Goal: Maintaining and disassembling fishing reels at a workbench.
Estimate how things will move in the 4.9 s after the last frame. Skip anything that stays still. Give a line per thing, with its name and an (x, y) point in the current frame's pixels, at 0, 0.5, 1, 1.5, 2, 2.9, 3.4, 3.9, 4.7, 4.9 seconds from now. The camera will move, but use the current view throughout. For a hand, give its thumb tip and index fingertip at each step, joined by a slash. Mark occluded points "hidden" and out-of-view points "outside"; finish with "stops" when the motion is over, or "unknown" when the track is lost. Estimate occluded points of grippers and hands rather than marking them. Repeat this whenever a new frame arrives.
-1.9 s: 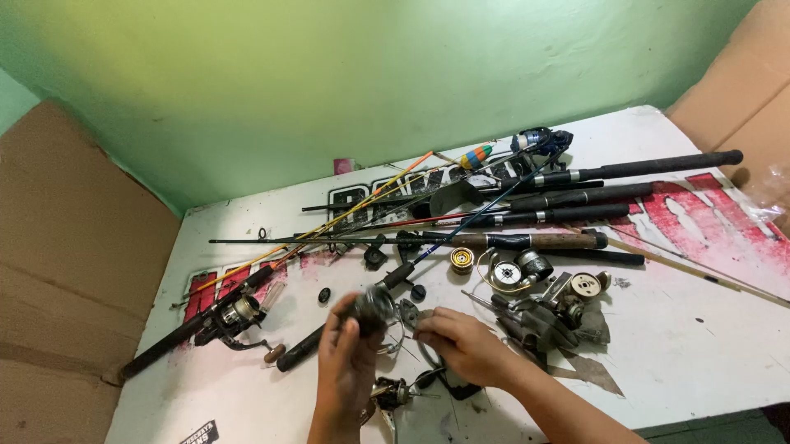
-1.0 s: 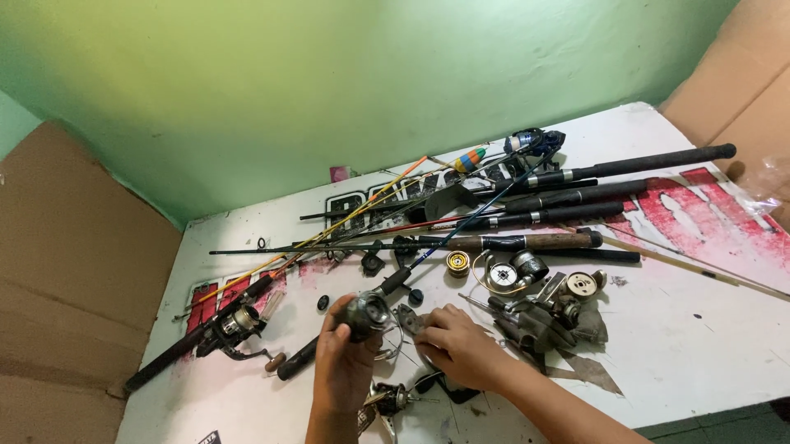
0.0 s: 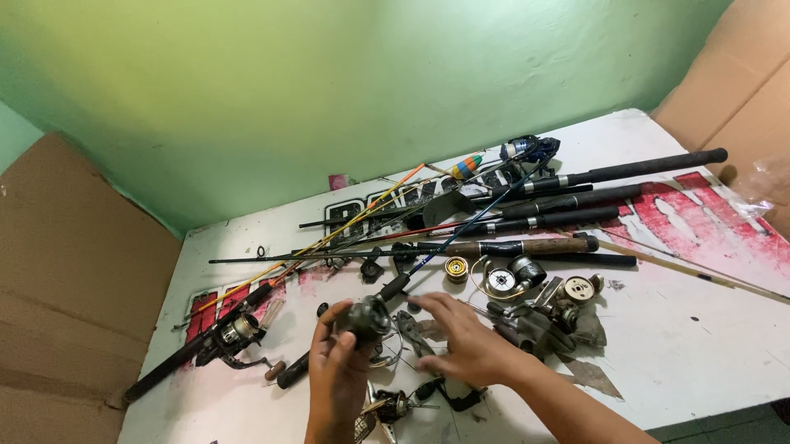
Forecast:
dark green-black reel spool: (365, 319) (382, 313) (391, 327) (391, 337) (402, 352) (394, 323) (385, 319) (382, 321) (407, 345) (400, 341)
left hand: (352, 337)/(349, 302) (386, 332)/(366, 306) (386, 342)/(380, 316) (386, 353)/(380, 320) (394, 363)/(398, 331) (399, 342)/(379, 312) (386, 332)/(370, 309) (378, 338)/(371, 309) (413, 361)/(405, 330) (396, 363)/(389, 324)
right hand: (418, 368)/(405, 300) (419, 357)/(410, 352) (424, 357)/(418, 356) (429, 363)/(424, 365) (435, 348)/(427, 348) (428, 360)/(426, 361) (420, 365)/(422, 372) (426, 368)/(423, 368) (434, 337)/(431, 345) (435, 355)/(423, 353)

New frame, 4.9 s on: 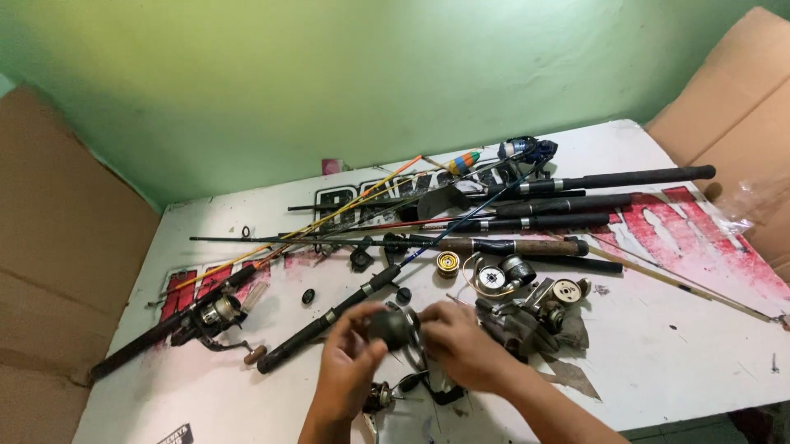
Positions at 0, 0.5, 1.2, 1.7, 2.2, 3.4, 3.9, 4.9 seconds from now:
dark green-black reel spool: (393, 327) (418, 351) (402, 352) (421, 354) (427, 350) (391, 331) (416, 352) (396, 326)
left hand: (389, 348)/(382, 310) (410, 370)/(412, 326) (392, 366)/(399, 330) (414, 371)/(416, 332) (420, 367)/(420, 329) (382, 341)/(381, 313) (409, 372)/(411, 331) (403, 340)/(386, 310)
right hand: (424, 343)/(412, 340) (431, 327)/(427, 333) (431, 346)/(421, 342) (432, 326)/(424, 321) (439, 315)/(435, 319) (423, 351)/(419, 355) (428, 327)/(425, 329) (423, 345)/(420, 350)

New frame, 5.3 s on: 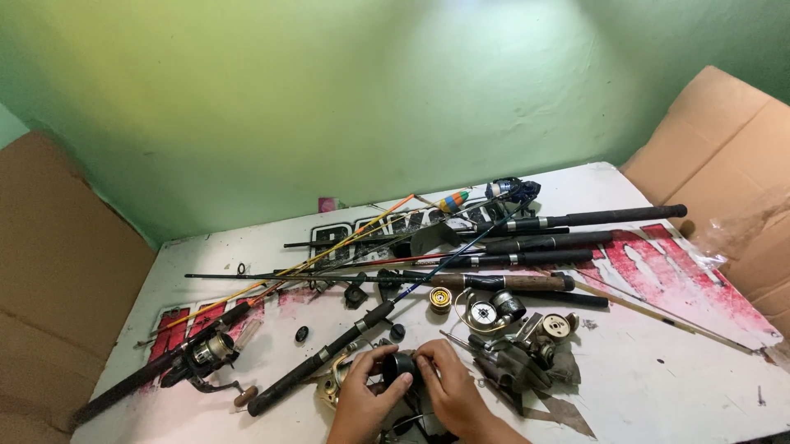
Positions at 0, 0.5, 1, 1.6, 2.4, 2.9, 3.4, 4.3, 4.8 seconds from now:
dark green-black reel spool: (399, 369) (395, 354) (357, 332) (350, 332) (409, 347) (427, 372) (403, 359) (400, 367) (372, 343)
small silver reel spool: hidden hidden hidden (417, 350) hidden hidden (435, 353) stops
left hand: (406, 379)/(397, 353) (385, 363)/(392, 334) (351, 343)/(341, 320) (337, 349)/(327, 322) (411, 375)/(389, 330) (421, 400)/(408, 355) (395, 378)/(387, 344) (405, 374)/(403, 354) (368, 351)/(366, 329)
right hand: (421, 361)/(417, 363) (418, 338)/(411, 338) (409, 374)/(403, 357) (420, 369)/(413, 343) (413, 391)/(401, 347) (429, 409)/(427, 328) (432, 387)/(423, 382) (429, 362)/(428, 362) (409, 383)/(402, 381)

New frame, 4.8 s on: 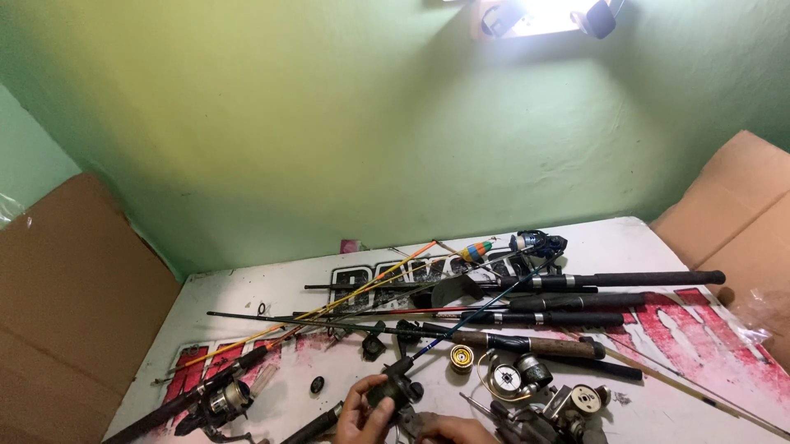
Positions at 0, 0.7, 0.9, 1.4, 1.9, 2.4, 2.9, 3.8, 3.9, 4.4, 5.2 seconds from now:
dark green-black reel spool: (390, 396) (393, 406) outside outside (419, 433) (417, 425) (410, 407) (428, 442) (413, 423) (428, 437) (413, 413)
left hand: (386, 406)/(384, 379) (407, 430)/(392, 390) outside/(441, 440) outside/(440, 432) outside/(425, 411) outside/(421, 405) (426, 428)/(409, 389) outside/(429, 421) outside/(411, 403) outside/(428, 415) (428, 437)/(412, 395)
right hand: outside/(420, 443) outside outside/(448, 437) (458, 430)/(452, 424) outside/(445, 439) outside outside outside/(448, 440) outside (464, 443)/(453, 441) outside

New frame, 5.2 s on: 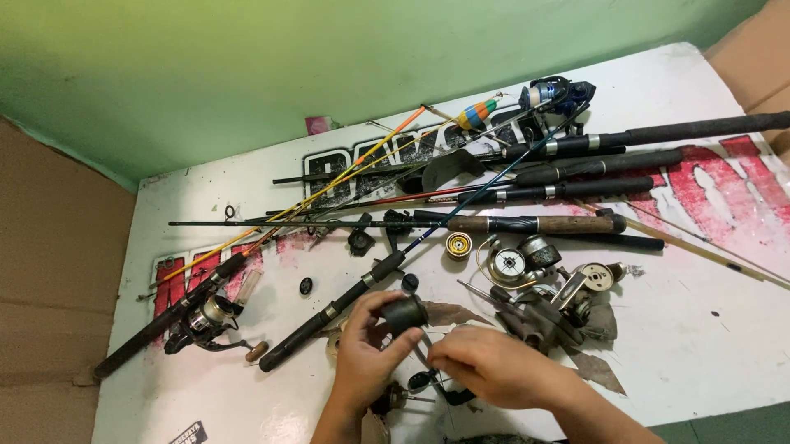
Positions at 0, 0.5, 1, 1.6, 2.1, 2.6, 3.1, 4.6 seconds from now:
dark green-black reel spool: (404, 314) (398, 317) (422, 335) (422, 341) (437, 353) (421, 313) (418, 290) (399, 261)
left hand: (420, 336)/(402, 296) (413, 338)/(395, 296) (427, 364)/(419, 311) (425, 368)/(418, 317) (436, 382)/(436, 331) (433, 335)/(416, 293) (428, 319)/(408, 271) (415, 282)/(389, 245)
right hand: (444, 369)/(438, 368) (449, 357)/(446, 356) (456, 343)/(447, 342) (460, 338)/(453, 337) (465, 320)/(459, 323) (458, 349)/(453, 350) (445, 312)/(440, 318) (446, 325)/(440, 322)

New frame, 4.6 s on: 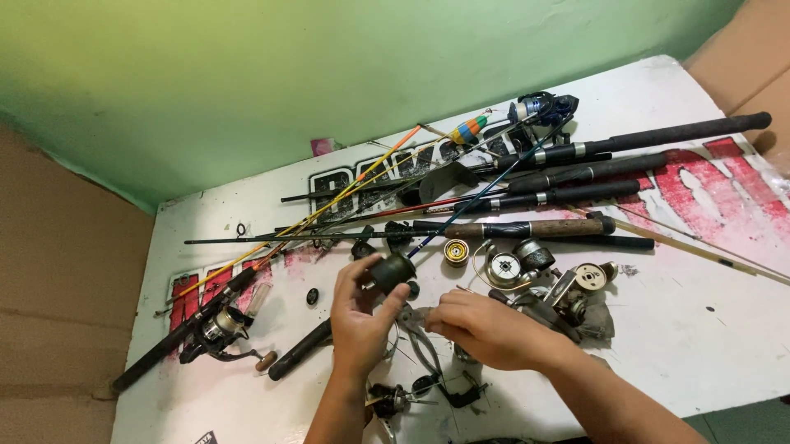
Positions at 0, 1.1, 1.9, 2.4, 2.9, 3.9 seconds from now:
dark green-black reel spool: (391, 273) (405, 298) (398, 284) (395, 283) (406, 304) (400, 282)
left hand: (407, 292)/(381, 258) (408, 324)/(395, 277) (409, 306)/(388, 270) (399, 306)/(380, 267) (405, 326)/(395, 281) (412, 303)/(393, 264)
right hand: (439, 333)/(433, 331) (441, 311)/(440, 318) (440, 337)/(433, 337) (435, 341)/(431, 340) (439, 317)/(441, 324) (442, 327)/(437, 328)

